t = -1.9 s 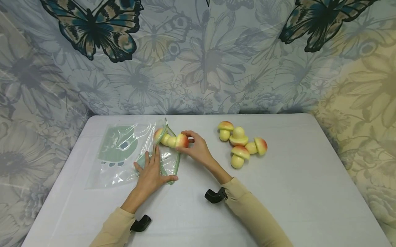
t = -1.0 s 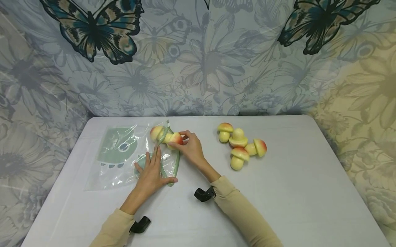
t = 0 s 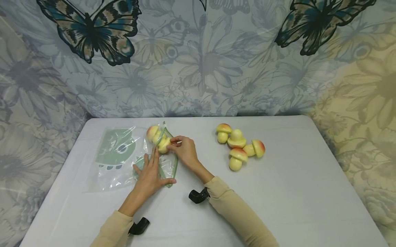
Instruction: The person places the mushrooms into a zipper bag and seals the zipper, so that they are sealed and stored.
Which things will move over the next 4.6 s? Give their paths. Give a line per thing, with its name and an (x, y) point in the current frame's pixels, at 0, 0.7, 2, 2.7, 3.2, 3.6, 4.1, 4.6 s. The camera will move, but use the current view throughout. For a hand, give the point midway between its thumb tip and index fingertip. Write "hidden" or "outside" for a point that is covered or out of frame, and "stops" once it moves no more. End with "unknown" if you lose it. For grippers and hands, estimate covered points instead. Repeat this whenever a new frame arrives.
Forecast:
yellow toy mushroom with red cap: (238, 158) (238, 158) (238, 158) (238, 158) (238, 158) (237, 159) (238, 168) (242, 174)
right hand: (174, 144) (172, 144) (174, 147) (198, 145) (224, 144) (236, 150) (240, 161) (246, 173)

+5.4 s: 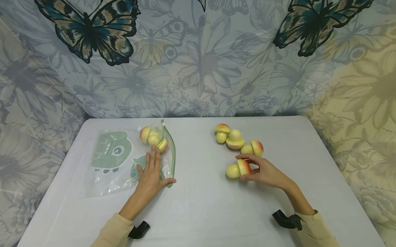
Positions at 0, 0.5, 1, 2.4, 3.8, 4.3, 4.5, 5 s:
yellow toy mushroom with red cap: (239, 169) (236, 159) (230, 146) (184, 141) (174, 139) (173, 140) (172, 141) (166, 146)
right hand: (244, 169) (242, 158) (235, 146) (188, 140) (180, 139) (180, 142) (180, 143) (176, 147)

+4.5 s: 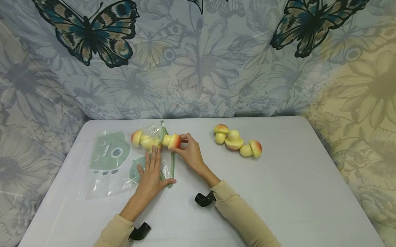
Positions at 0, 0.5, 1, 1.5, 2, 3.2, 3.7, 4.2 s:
yellow toy mushroom with red cap: (171, 141) (165, 147) (165, 147) (163, 146) stops
right hand: (179, 143) (175, 147) (174, 147) (173, 147) (172, 146) (203, 136) (233, 128) (254, 136)

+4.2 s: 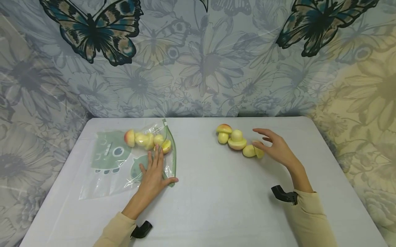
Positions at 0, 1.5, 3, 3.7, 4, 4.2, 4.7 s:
yellow toy mushroom with red cap: (254, 150) (255, 151) (218, 139) (195, 141) (187, 143) (183, 144) (180, 144)
right hand: (258, 137) (260, 150) (225, 139) (201, 139) (193, 141) (189, 143) (185, 143)

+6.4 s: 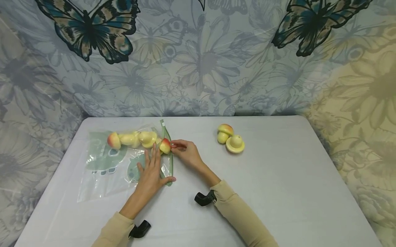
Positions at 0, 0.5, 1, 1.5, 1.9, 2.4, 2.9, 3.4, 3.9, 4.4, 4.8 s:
yellow toy mushroom with red cap: (235, 143) (235, 143) (235, 143) (235, 143) (235, 143) (235, 143) (235, 143) (234, 144) (235, 142) (229, 136) (216, 137)
right hand: (176, 147) (178, 145) (177, 146) (184, 144) (203, 133) (224, 131) (237, 136) (239, 141) (242, 140) (237, 132) (225, 134)

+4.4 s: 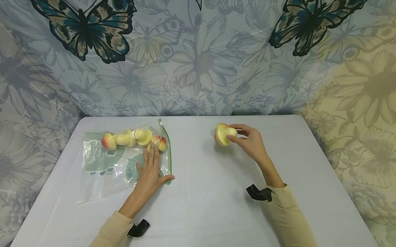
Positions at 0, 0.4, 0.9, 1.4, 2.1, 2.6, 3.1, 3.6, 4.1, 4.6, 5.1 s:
yellow toy mushroom with red cap: (226, 135) (213, 136) (192, 139) (180, 142) (174, 143) (173, 142) (171, 142) (168, 141) (167, 142) (164, 143) (164, 145)
right hand: (234, 132) (222, 134) (200, 137) (189, 138) (183, 140) (182, 139) (182, 139) (179, 138) (176, 139) (175, 142) (173, 147)

